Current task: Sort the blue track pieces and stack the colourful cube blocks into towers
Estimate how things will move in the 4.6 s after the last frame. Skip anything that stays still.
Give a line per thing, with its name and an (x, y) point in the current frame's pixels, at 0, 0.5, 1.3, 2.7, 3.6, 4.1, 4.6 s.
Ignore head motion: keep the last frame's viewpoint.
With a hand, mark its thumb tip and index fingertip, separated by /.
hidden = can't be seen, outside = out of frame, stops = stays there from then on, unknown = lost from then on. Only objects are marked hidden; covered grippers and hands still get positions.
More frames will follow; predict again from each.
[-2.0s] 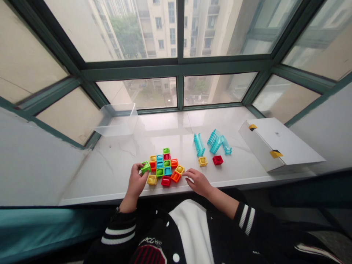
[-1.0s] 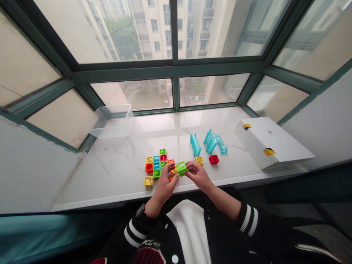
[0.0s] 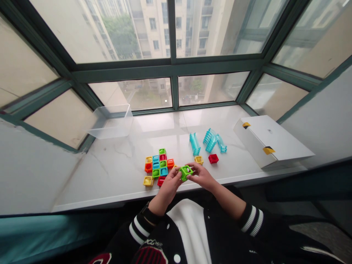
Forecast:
green cube block: (186, 172) (208, 165) (203, 173) stops
yellow cube block: (177, 170) (177, 170) (177, 170) (177, 170) (179, 170) (185, 161) (183, 164)
left hand: (182, 171)/(182, 170) (191, 168)/(191, 170) (177, 168)/(179, 166) (172, 173)/(172, 165) (170, 171)/(173, 165) (172, 171)/(175, 167) (183, 170)/(179, 160)
right hand: (186, 177)/(185, 167) (208, 168)/(209, 161) (206, 177)/(203, 169) (194, 169)/(190, 165) (185, 172)/(182, 171) (186, 167)/(189, 164) (187, 166)/(187, 166)

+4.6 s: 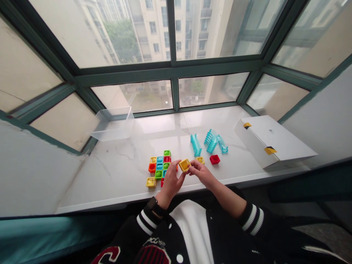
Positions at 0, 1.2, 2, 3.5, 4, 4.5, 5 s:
yellow cube block: (185, 165) (211, 158) (202, 157) stops
left hand: (184, 171)/(180, 161) (197, 168)/(195, 158) (199, 165)/(198, 159) (198, 165)/(199, 159) (197, 165)/(199, 159) (191, 162)/(190, 153) (149, 167)/(148, 165)
right hand: (189, 166)/(189, 167) (207, 163)/(209, 154) (202, 161)/(202, 152) stops

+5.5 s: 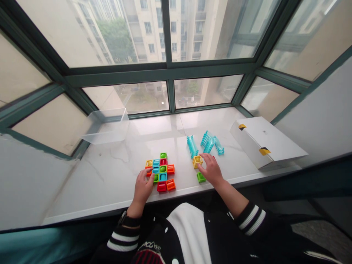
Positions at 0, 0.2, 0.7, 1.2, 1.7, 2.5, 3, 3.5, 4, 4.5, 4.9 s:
orange cube block: (171, 185) (171, 185) (171, 185) (185, 172) (184, 174) (187, 173) (188, 175) (212, 162) (227, 160) (224, 159) (225, 159)
left hand: (153, 173)/(153, 170) (161, 173)/(163, 169) (167, 175)/(170, 169) (173, 174)/(174, 168) (185, 180)/(180, 168) (184, 180)/(182, 168) (187, 182)/(183, 172) (179, 178)/(179, 170) stops
right hand: (200, 163)/(198, 155) (186, 175)/(181, 169) (175, 188)/(174, 183) (187, 178)/(187, 168) (187, 179)/(186, 170) (189, 177)/(187, 165) (187, 182)/(186, 163) (208, 168)/(213, 154) (223, 163)/(229, 154) (221, 163)/(226, 154) (222, 160)/(229, 152)

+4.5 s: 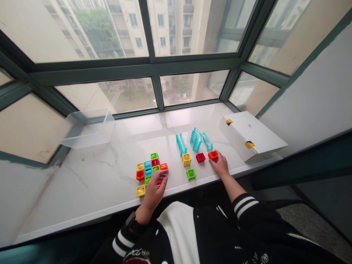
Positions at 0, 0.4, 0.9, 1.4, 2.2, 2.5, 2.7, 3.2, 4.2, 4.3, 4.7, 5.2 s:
left hand: (166, 177)/(167, 172) (165, 177)/(166, 172) (164, 177)/(165, 172) (164, 177)/(165, 172) (160, 176)/(161, 171) (157, 176)/(157, 171) (155, 176)/(155, 171) (152, 176)/(151, 171) (140, 181)/(140, 176) (145, 180)/(145, 173) (160, 176)/(158, 167) (160, 176)/(159, 166)
right hand: (210, 159)/(214, 150) (211, 156)/(218, 148) (217, 144)/(214, 150) (215, 143)/(212, 149) (211, 156)/(213, 150) (211, 156)/(214, 150) (213, 154)/(215, 149) (199, 160)/(198, 155) (174, 175)/(168, 168) (170, 178)/(164, 167) (168, 171)/(163, 163) (168, 175)/(166, 168)

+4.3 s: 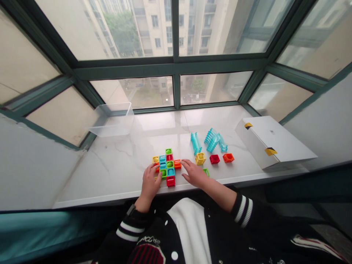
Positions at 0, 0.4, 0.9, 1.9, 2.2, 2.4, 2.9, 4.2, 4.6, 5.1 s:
orange cube block: (178, 164) (177, 164) (180, 167) (187, 171) (188, 171) (189, 171) (207, 169) (231, 154) stops
left hand: (160, 172)/(160, 166) (173, 170)/(172, 161) (173, 171)/(173, 161) (184, 175)/(183, 167) (186, 177)/(184, 167) (187, 177)/(186, 168) (199, 179)/(201, 166) (227, 158)/(222, 153) (228, 158)/(228, 154) (228, 157)/(225, 154)
right hand: (184, 174)/(178, 162) (181, 167)/(177, 159) (183, 171)/(181, 163) (189, 179)/(187, 163) (187, 178)/(186, 162) (188, 178)/(187, 162) (202, 178)/(204, 160) (227, 158)/(230, 150) stops

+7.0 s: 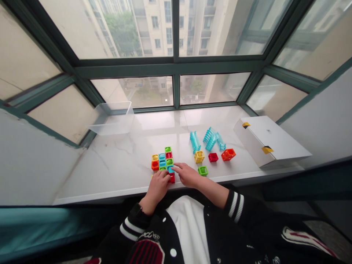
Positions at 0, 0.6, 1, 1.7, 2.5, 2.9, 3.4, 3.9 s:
red cube block: (172, 178) (171, 180) (170, 169) (176, 169) (195, 164) (221, 154) (216, 154) (214, 154)
left hand: (168, 181)/(171, 181) (166, 183)/(168, 183) (168, 172)/(165, 173) (175, 175)/(172, 165) (193, 171)/(193, 161) (216, 167)/(211, 156) (215, 164)/(215, 155) (213, 164)/(216, 155)
right hand: (181, 176)/(170, 169) (178, 180)/(170, 171) (179, 176)/(171, 162) (180, 174)/(177, 162) (193, 172)/(194, 154) (218, 159)/(225, 148) (214, 158)/(218, 147) (212, 158)/(216, 148)

